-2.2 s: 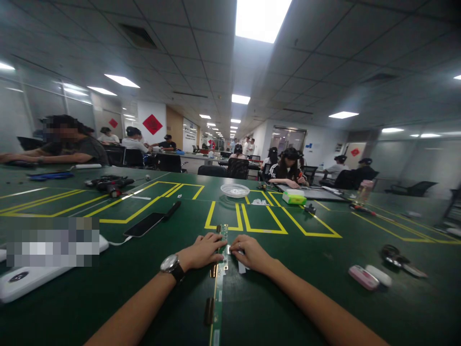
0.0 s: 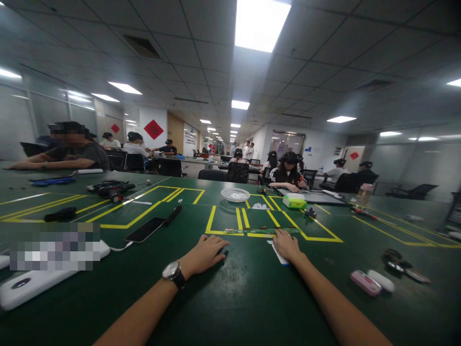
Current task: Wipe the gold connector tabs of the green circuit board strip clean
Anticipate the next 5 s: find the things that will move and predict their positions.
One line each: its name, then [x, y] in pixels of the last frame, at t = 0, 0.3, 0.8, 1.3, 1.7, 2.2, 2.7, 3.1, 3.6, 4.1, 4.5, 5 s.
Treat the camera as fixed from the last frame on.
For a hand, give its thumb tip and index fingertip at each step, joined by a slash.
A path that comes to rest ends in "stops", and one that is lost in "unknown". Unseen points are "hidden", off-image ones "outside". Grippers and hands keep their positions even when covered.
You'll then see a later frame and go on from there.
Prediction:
green circuit board strip: [261, 232] [260, 232] [211, 281] stops
white strip with blue tip: [279, 254] [280, 253] [281, 251] [273, 246] [236, 271] stops
left hand: [225, 256]/[232, 245] [226, 255]/[233, 244] [223, 261]/[229, 244] [223, 261]/[226, 244] [224, 261]/[226, 243] [224, 264]/[226, 243] [224, 270]/[225, 243] unknown
right hand: [275, 236]/[274, 232] [273, 233]/[273, 237] [225, 277]/[218, 264] [272, 236]/[272, 242] [235, 262]/[224, 258] [234, 264]/[222, 261] [235, 264]/[221, 261] [235, 264]/[221, 261] [234, 264]/[222, 261] [234, 265]/[221, 261] [233, 263]/[220, 261] [237, 260]/[225, 259]

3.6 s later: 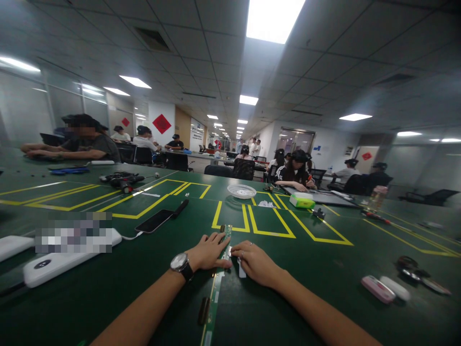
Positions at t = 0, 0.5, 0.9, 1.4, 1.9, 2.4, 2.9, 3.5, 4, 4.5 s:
right hand: [241, 260]/[229, 256] [241, 261]/[229, 256] [240, 260]/[227, 257] [244, 256]/[232, 254] [240, 259]/[230, 255] [243, 257]/[228, 254] [245, 259]/[229, 254] [246, 251]/[238, 248] stops

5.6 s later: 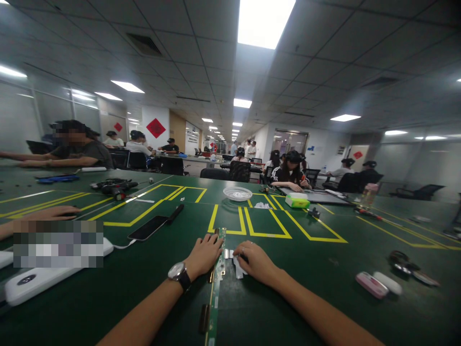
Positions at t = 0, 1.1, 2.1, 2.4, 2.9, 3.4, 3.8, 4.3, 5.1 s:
green circuit board strip: [218, 278] [217, 277] [216, 278] [216, 277] [216, 277] [216, 277] [217, 275] [234, 266] [234, 266]
white strip with blue tip: [240, 268] [241, 267] [241, 269] [241, 269] [241, 271] [240, 272] [242, 271] [256, 254] [256, 254]
left hand: [222, 248]/[224, 240] [222, 249]/[225, 240] [221, 249]/[226, 241] [221, 250]/[226, 241] [222, 249]/[225, 240] [222, 248]/[225, 239] [222, 245]/[226, 236] [231, 252]/[234, 242] [234, 259]/[240, 249]
right hand: [241, 258]/[234, 257] [241, 256]/[230, 248] [236, 256]/[232, 257] [237, 256]/[231, 257] [238, 258]/[228, 257] [238, 259]/[228, 259] [239, 260]/[228, 259] [255, 247]/[245, 244] [255, 246]/[245, 243]

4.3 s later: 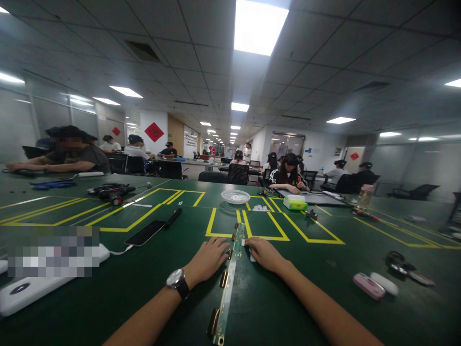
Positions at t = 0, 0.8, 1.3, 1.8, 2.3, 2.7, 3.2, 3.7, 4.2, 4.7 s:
green circuit board strip: [231, 270] [232, 270] [232, 270] [232, 271] [242, 255] [267, 235] [273, 234] [274, 234] [273, 234] [244, 273]
white strip with blue tip: [252, 257] [252, 256] [252, 256] [252, 257] [264, 250] [290, 255] [292, 259] stops
left hand: [228, 255]/[232, 246] [232, 263]/[237, 252] [232, 263]/[237, 253] [231, 263]/[237, 252] [230, 257]/[237, 247] [231, 259]/[237, 248] [231, 263]/[238, 251] [232, 265]/[239, 253] [232, 264]/[239, 254] [228, 252]/[234, 243]
right hand: [253, 250]/[243, 247] [252, 249]/[242, 246] [253, 249]/[242, 246] [252, 249]/[242, 246] [265, 241]/[259, 243] [288, 237]/[287, 237] [283, 238]/[284, 236] [281, 236]/[284, 236] [282, 237]/[281, 238] [249, 254]/[246, 251]

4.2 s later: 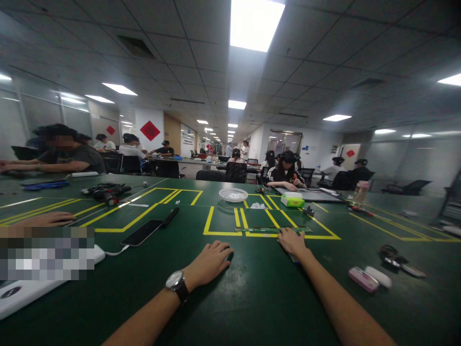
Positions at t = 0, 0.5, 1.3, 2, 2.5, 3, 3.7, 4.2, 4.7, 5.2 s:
green circuit board strip: [271, 231] [242, 270] [224, 276] [220, 284] [219, 284] [218, 283] [216, 283] [217, 281] [216, 282] [246, 241]
white strip with blue tip: [292, 257] [292, 257] [279, 244] [246, 271] [244, 276] [245, 276] [243, 273] [243, 271] [239, 273] [269, 246]
left hand: [230, 262]/[236, 252] [226, 250]/[232, 241] [226, 262]/[228, 245] [223, 262]/[226, 245] [222, 262]/[226, 245] [222, 263]/[226, 246] [222, 262]/[229, 247] [222, 263]/[229, 247] [222, 260]/[227, 238] [221, 250]/[225, 235]
right hand: [280, 234]/[279, 235] [247, 251]/[243, 248] [270, 236]/[271, 237] [240, 250]/[239, 247] [236, 261]/[229, 260] [235, 261]/[229, 259] [237, 261]/[225, 260] [238, 258]/[225, 261] [238, 259]/[222, 254] [270, 237]/[264, 235]

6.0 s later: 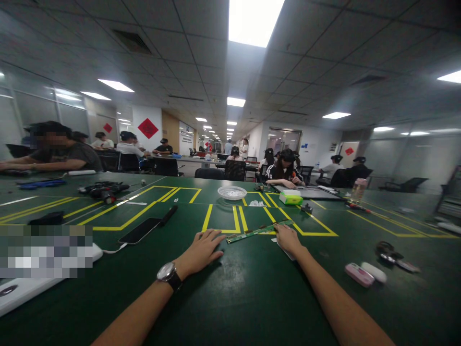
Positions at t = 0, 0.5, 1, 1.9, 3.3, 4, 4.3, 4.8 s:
green circuit board strip: [259, 232] [229, 270] [217, 278] [213, 282] [209, 282] [209, 280] [209, 280] [218, 274]
white strip with blue tip: [284, 250] [285, 248] [286, 246] [238, 272] [239, 272] [238, 269] [234, 269] [244, 260]
left hand: [222, 252]/[228, 237] [223, 252]/[229, 236] [223, 262]/[226, 245] [218, 261]/[222, 243] [217, 260]/[223, 244] [216, 260]/[224, 244] [217, 257]/[224, 244] [209, 248]/[220, 236]
right hand: [279, 233]/[274, 227] [249, 250]/[235, 242] [258, 235]/[257, 233] [231, 257]/[226, 249] [234, 259]/[220, 258] [238, 256]/[220, 256] [237, 259]/[222, 258] [242, 249]/[229, 248]

